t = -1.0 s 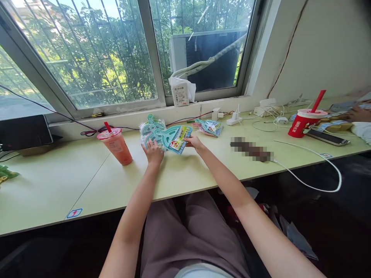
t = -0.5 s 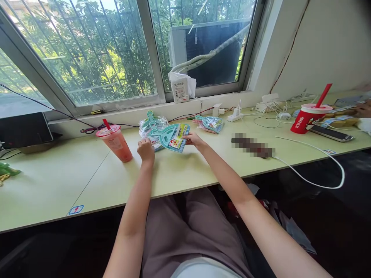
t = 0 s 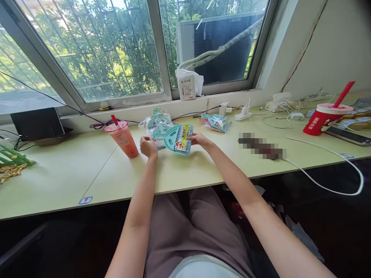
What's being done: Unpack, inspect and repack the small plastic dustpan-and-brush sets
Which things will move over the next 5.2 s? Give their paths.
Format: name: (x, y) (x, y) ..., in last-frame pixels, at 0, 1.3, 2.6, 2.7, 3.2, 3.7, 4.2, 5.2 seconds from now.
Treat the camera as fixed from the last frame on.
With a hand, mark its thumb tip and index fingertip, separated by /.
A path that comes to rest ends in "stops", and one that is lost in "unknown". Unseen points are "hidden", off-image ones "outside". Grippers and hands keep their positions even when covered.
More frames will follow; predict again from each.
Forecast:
teal dustpan-and-brush set in clear wrapper: (177, 138) (179, 132) (179, 131) (179, 131) (180, 131) (181, 132) (183, 131) (187, 126)
left hand: (149, 139)/(149, 139) (162, 135)/(165, 135) (170, 133)/(171, 130) (172, 135)/(169, 129) (177, 141)/(173, 134) (178, 142)/(173, 135) (185, 146)/(184, 139) (187, 148)/(191, 144)
right hand: (186, 138)/(185, 137) (187, 134)/(188, 133) (184, 134)/(187, 133) (183, 134)/(186, 133) (188, 130)/(191, 128) (190, 128)/(193, 127) (191, 127)/(191, 126) (196, 125)/(196, 126)

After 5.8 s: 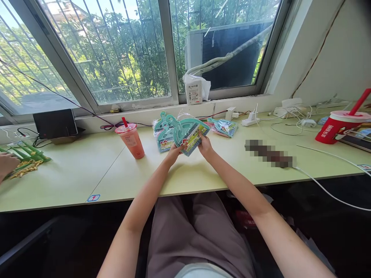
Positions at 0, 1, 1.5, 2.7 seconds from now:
teal dustpan-and-brush set in clear wrapper: (190, 134) (190, 133) (190, 134) (180, 131)
right hand: (197, 130)/(197, 132) (194, 135)/(197, 131) (194, 137)/(196, 133) (212, 137)/(208, 134)

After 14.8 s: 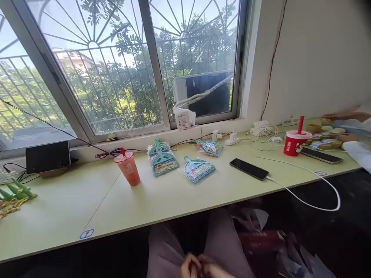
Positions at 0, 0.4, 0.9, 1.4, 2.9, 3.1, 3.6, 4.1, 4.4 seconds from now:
teal dustpan-and-brush set in clear wrapper: (198, 169) (196, 172) (196, 170) (196, 159) (194, 161) (193, 161) (189, 162) (190, 157) (189, 155)

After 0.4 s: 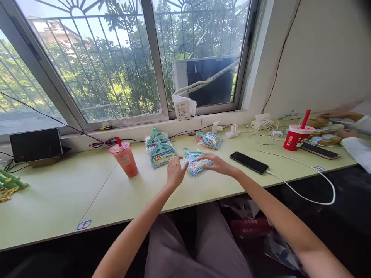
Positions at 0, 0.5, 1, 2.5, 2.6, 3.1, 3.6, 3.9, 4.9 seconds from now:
teal dustpan-and-brush set in clear wrapper: (197, 162) (196, 159) (196, 149) (194, 151) (193, 151) (189, 151) (189, 146) stops
left hand: (188, 162)/(184, 159) (188, 156)/(176, 147) (188, 155)/(188, 155) (187, 163)/(187, 154) (184, 156)/(185, 155) (182, 154)/(181, 155) (181, 156)/(173, 150) (182, 152)/(181, 154) (186, 154)/(182, 154)
right hand: (201, 168)/(198, 164) (201, 155)/(203, 151) (205, 145)/(205, 144) (200, 154)/(200, 149) (202, 152)/(201, 150) (198, 151)/(197, 151) (200, 151)/(200, 145) (199, 149)/(199, 148) (193, 153)/(196, 148)

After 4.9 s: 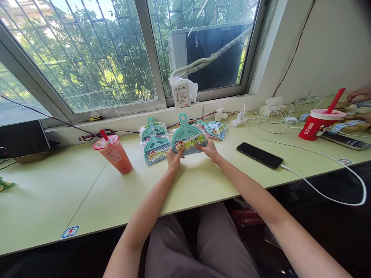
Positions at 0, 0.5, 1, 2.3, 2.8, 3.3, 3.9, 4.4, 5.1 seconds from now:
teal dustpan-and-brush set in clear wrapper: (188, 137) (187, 138) (189, 141) (248, 120) (237, 123) (226, 126) (214, 130) stops
teal dustpan-and-brush set in clear wrapper: (157, 149) (157, 149) (157, 149) (157, 149) (157, 149) (157, 149) (157, 149) (160, 149) (173, 148)
left hand: (185, 147)/(180, 147) (177, 143)/(179, 147) (184, 146)/(179, 152) (177, 143)/(186, 148) (177, 143)/(187, 151) (179, 144)/(188, 152) (164, 146)/(165, 142) (150, 153)/(147, 157) (164, 149)/(157, 147)
right hand: (193, 146)/(197, 140) (197, 139)/(197, 139) (202, 135)/(201, 140) (256, 127)/(255, 125) unknown

